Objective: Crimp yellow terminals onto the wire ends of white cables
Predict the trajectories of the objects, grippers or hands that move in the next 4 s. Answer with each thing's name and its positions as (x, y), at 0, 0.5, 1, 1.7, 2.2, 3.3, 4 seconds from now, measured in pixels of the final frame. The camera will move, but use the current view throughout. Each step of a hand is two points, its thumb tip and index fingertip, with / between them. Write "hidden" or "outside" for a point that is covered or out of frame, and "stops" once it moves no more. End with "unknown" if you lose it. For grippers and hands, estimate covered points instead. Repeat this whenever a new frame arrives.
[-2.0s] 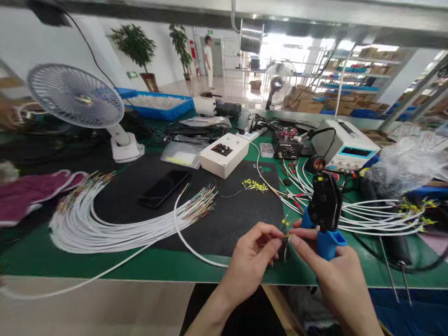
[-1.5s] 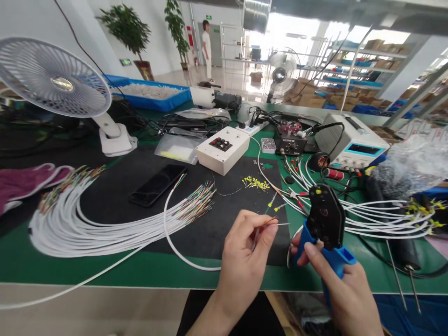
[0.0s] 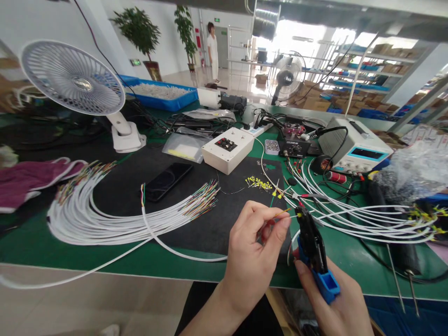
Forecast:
blue-handled crimping tool: (316, 259) (300, 275) (293, 276) (294, 277) (290, 279) (295, 276) (314, 280)
white multi-core cable: (195, 259) (184, 267) (178, 275) (176, 276) (173, 277) (171, 280) (168, 303)
small yellow terminal: (298, 216) hidden hidden hidden hidden hidden (299, 241)
left hand: (284, 223)/(288, 217) (276, 229)/(280, 229) (270, 238)/(274, 237) (274, 238)/(280, 241) (267, 245)/(274, 244) (271, 243)/(279, 243) (295, 253)/(304, 249)
right hand: (297, 264)/(297, 263) (296, 286)/(295, 250) (294, 297)/(292, 252) (293, 293)/(293, 256) (292, 295)/(291, 258) (292, 287)/(289, 258) (297, 275)/(294, 259)

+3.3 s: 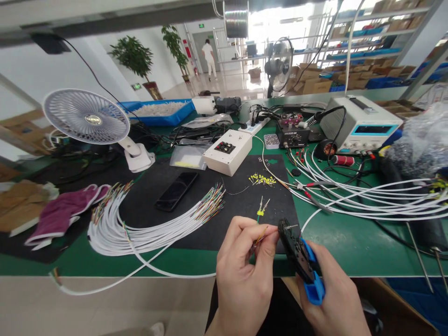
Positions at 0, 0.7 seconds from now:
blue-handled crimping tool: (305, 264) (322, 266)
white multi-core cable: (182, 276) (181, 295)
left hand: (271, 235)/(277, 234) (292, 241)/(298, 237)
right hand: (303, 275)/(297, 248) (304, 263)/(301, 248)

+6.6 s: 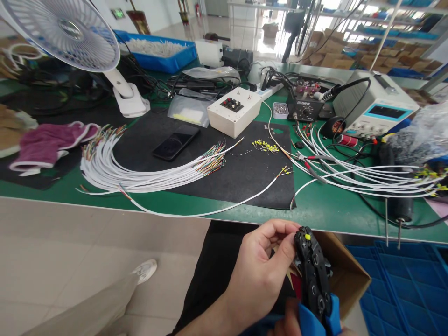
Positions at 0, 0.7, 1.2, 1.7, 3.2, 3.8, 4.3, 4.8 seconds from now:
blue-handled crimping tool: (317, 287) (315, 277) (316, 273) (350, 259) (353, 239) (328, 256) (323, 256) (313, 258)
white multi-core cable: (206, 214) (206, 214) (206, 214) (205, 214) (235, 254) (235, 248) (232, 247) (228, 249)
small yellow terminal: hidden hidden hidden (340, 214) (359, 190) (316, 207) (306, 210) (296, 214)
left hand: (301, 236)/(304, 236) (282, 226)/(284, 225) (277, 217)/(279, 216) (282, 174)/(284, 174) (308, 213)/(308, 214) (304, 216)/(313, 211) (294, 221)/(303, 216) (290, 224)/(297, 222)

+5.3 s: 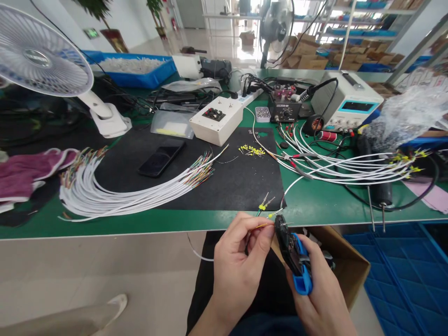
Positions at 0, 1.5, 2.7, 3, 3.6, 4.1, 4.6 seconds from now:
blue-handled crimping tool: (295, 256) (300, 266) (313, 273) (329, 210) (318, 207) (322, 202) (322, 202)
white multi-core cable: (213, 260) (215, 261) (210, 268) (187, 271) (198, 265) (209, 270) (212, 269)
small yellow terminal: hidden (285, 235) (288, 236) (260, 229) (274, 231) (294, 243) (296, 245)
left hand: (269, 230)/(276, 229) (277, 242)/(287, 240) (274, 245)/(284, 239) (256, 234)/(262, 236) (271, 235)/(274, 232) (281, 247)/(287, 249) (279, 246)/(288, 248)
right hand: (295, 273)/(292, 238) (285, 265)/(282, 248) (294, 279)/(290, 248) (323, 220)/(343, 195) (312, 220)/(320, 197) (302, 241)/(299, 243) (301, 244)/(299, 246)

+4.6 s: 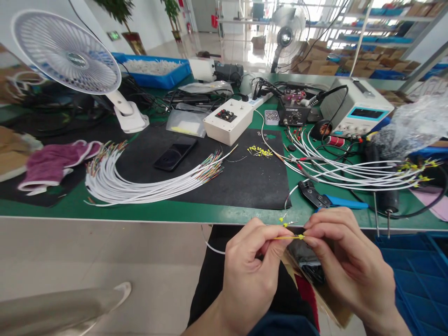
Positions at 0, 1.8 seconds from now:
white multi-core cable: (223, 253) (214, 176)
left hand: (285, 237)/(294, 239) (273, 176)/(271, 177)
right hand: (305, 237)/(304, 238) (323, 228)/(329, 211)

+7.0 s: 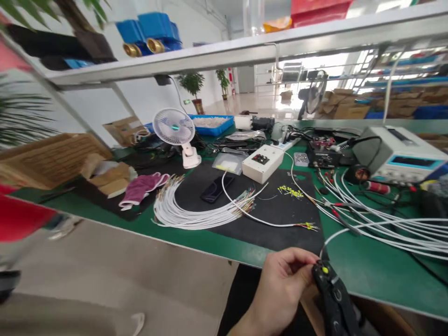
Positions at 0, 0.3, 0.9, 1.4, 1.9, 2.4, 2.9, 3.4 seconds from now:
blue-handled crimping tool: hidden hidden (348, 332) (368, 319) (390, 306) (388, 299) (392, 281) (378, 264)
small yellow terminal: (325, 270) hidden hidden hidden (364, 248) (365, 242) (376, 231) (361, 216)
left hand: (326, 266)/(323, 267) (320, 263)/(321, 254) (316, 258)/(317, 256) (301, 243)/(303, 241) (304, 224)/(305, 225) (304, 224)/(303, 224) (304, 224)/(305, 226) (308, 217)/(309, 218)

